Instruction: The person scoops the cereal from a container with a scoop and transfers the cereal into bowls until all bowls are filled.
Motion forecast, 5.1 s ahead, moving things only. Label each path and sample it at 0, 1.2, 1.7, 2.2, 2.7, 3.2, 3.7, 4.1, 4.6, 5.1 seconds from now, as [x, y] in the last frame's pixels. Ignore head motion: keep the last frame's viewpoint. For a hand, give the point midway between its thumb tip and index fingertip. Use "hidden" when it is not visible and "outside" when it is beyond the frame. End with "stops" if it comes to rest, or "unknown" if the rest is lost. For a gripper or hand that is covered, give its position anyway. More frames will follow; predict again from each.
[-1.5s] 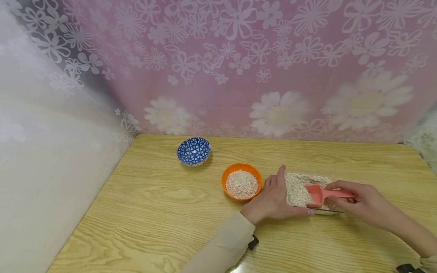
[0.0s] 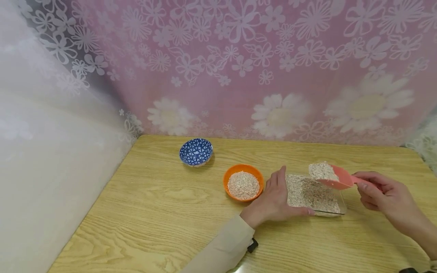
pink plastic scoop: [338, 177] [317, 167] [292, 166] [268, 170] [263, 172] [257, 176] [260, 171] [261, 172] [262, 173] [261, 176]
left hand: [303, 185] [248, 173] unknown
right hand: [357, 181] [336, 170] [311, 167] [283, 170] [276, 172] [270, 176] [271, 171] [272, 172] [273, 174] [274, 178]

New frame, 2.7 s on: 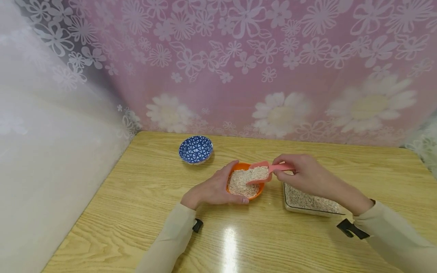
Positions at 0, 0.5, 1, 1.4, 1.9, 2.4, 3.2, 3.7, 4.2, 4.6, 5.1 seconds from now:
pink plastic scoop: [265, 171] [259, 175] [262, 170] [263, 171] [264, 172] [263, 176] [280, 174] [321, 183] [329, 188] [329, 187] [320, 183]
orange bowl: [245, 182] [245, 182] [245, 182] [245, 182] [245, 182] [245, 182] [245, 182] [246, 182] [246, 178] [249, 159] [248, 146]
right hand: [278, 172] [272, 175] [273, 171] [274, 171] [276, 173] [276, 178] [296, 176] [338, 185] [349, 189] [347, 188] [338, 185]

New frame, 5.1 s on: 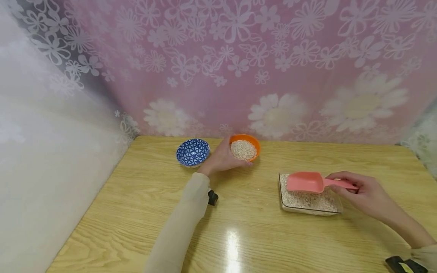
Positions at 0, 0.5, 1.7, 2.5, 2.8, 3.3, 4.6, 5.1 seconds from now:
pink plastic scoop: [315, 183] [319, 188] [324, 193] stops
blue and white patterned bowl: [193, 152] [193, 152] [193, 152] [194, 152] [194, 152] [193, 153] [223, 176] [233, 184]
left hand: [248, 148] [247, 148] [201, 145] [199, 151] [200, 151] [198, 152] [226, 175] [237, 184]
right hand: [333, 184] [334, 188] [341, 192] stops

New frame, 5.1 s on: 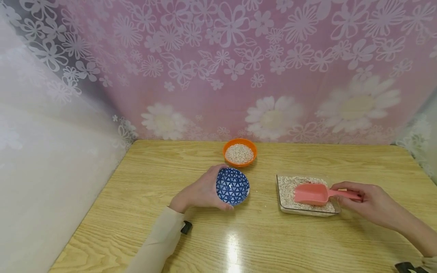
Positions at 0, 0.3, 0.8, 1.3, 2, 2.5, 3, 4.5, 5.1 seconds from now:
pink plastic scoop: [321, 194] [321, 194] [318, 193] [327, 188] [340, 181] [336, 180] [325, 185] [314, 192] [320, 189]
left hand: [235, 186] [235, 187] [251, 176] [296, 186] [297, 191] stops
right hand: [337, 192] [336, 193] [331, 193] [342, 186] [349, 180] [343, 179] [333, 183] [325, 191] [336, 188]

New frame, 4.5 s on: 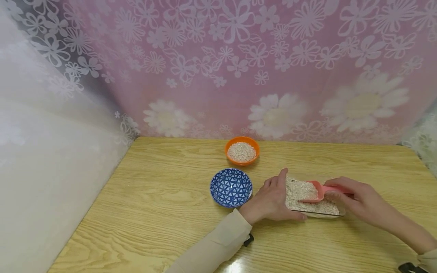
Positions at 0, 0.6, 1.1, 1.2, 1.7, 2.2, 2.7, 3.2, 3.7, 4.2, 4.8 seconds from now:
pink plastic scoop: [317, 192] [323, 190] [327, 180] [326, 180] [320, 177] [312, 173] [299, 174] [283, 176] [268, 178] [256, 182] [250, 181]
left hand: [301, 190] [300, 190] [295, 180] [288, 176] [247, 174] [233, 184] stops
right hand: [329, 191] [339, 189] [343, 183] [342, 182] [337, 180] [329, 175] [315, 175] [300, 177] [283, 178] [269, 182] [261, 181]

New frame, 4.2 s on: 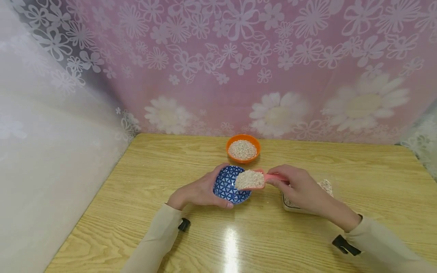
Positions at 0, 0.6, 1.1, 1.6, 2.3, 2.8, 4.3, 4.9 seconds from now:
pink plastic scoop: [258, 179] [252, 179] [249, 176] [253, 175] [281, 173] [308, 174] [340, 193] [341, 191]
right hand: [271, 179] [263, 178] [257, 176] [264, 176] [295, 175] [324, 176] [351, 190] [348, 188]

